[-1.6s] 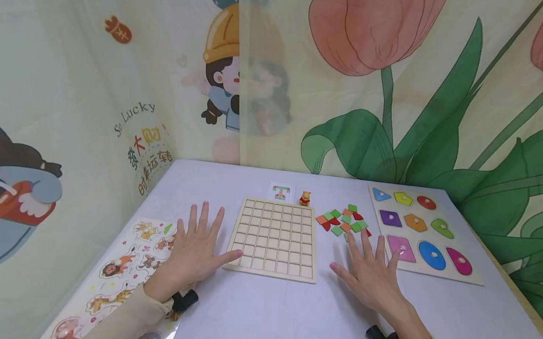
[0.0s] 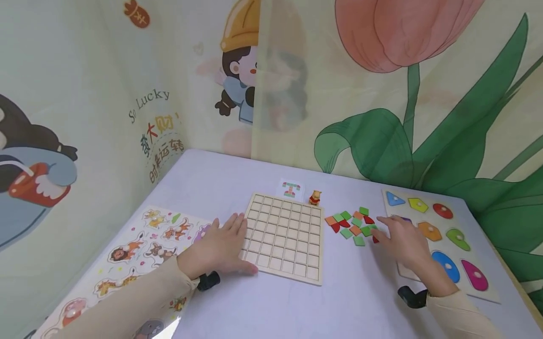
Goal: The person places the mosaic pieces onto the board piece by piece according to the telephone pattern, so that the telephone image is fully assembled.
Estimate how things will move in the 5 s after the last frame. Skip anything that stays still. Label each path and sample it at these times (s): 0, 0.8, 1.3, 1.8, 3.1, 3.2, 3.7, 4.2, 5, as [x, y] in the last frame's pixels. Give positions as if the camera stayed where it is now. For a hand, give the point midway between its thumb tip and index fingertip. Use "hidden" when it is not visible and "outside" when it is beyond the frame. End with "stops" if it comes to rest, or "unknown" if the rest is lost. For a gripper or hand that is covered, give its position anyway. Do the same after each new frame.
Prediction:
green square mosaic tile: [372, 228] [372, 228] [373, 226] [375, 226] [328, 224] [322, 224] [303, 225] stops
right hand: [376, 229] [375, 232] [375, 230] [373, 230] [327, 225] [321, 226] [302, 227] [302, 227] [329, 217]

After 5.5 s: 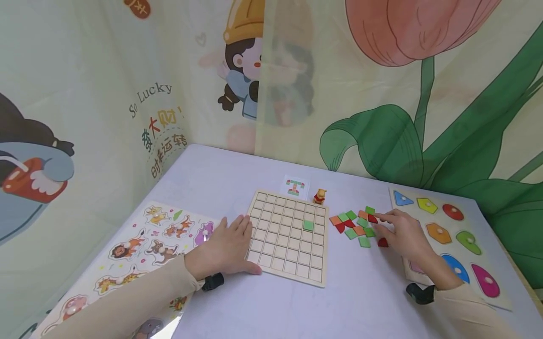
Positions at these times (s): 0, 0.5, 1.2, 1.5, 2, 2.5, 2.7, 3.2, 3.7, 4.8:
red quarter-circle mosaic tile: [372, 218] [372, 218] [372, 218] [371, 217] [373, 218] [367, 214] [355, 213] [320, 215] [311, 214] [308, 217]
right hand: [374, 221] [373, 221] [369, 222] [367, 221] [368, 223] [362, 218] [350, 216] [314, 219] [305, 218] [311, 214]

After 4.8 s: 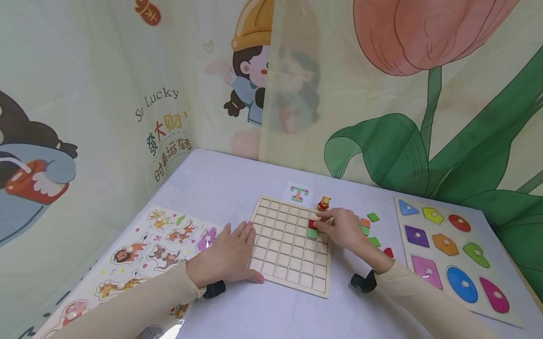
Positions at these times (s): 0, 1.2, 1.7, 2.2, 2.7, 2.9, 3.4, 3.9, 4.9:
green square mosaic tile: [369, 251] [369, 251] [369, 251] [368, 251] [367, 250] [363, 245] [337, 227] [305, 220] [301, 221]
right hand: [315, 221] [368, 252] [367, 253] [367, 255] [366, 254] [362, 249] [335, 229] [305, 221] [298, 221]

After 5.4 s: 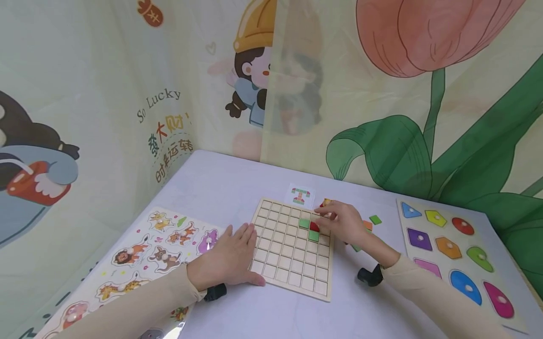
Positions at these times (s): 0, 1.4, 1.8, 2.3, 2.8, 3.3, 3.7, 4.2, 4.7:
green square mosaic tile: [376, 242] [376, 242] [377, 241] [377, 240] [369, 226] [327, 220] [302, 215] [296, 216] [294, 219]
right hand: [315, 218] [374, 245] [373, 245] [374, 243] [362, 232] [324, 223] [297, 218] [289, 221] [289, 222]

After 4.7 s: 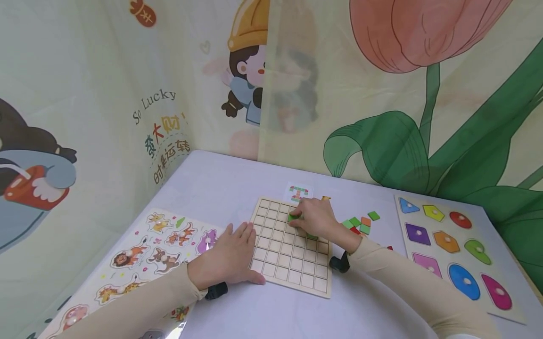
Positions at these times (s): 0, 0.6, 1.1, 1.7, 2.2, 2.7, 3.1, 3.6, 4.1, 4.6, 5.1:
green square mosaic tile: [356, 241] [356, 241] [356, 241] [356, 241] [355, 240] [355, 240] [354, 241] [340, 228] [293, 216] [284, 212] [282, 214]
right hand: [287, 221] [298, 218] [343, 219] [358, 243] [353, 243] [353, 244] [352, 245] [337, 232] [291, 219] [278, 217] [277, 217]

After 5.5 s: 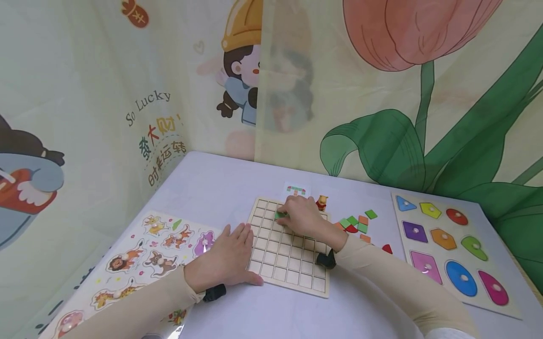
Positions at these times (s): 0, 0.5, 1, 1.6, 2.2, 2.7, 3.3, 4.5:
red quarter-circle mosaic tile: [387, 249] [387, 249] [387, 249] [387, 249] [385, 249] [382, 249] [340, 227] [269, 211]
right hand: [275, 217] [297, 212] [337, 219] [389, 243] [383, 253] [380, 252] [339, 230] [265, 214]

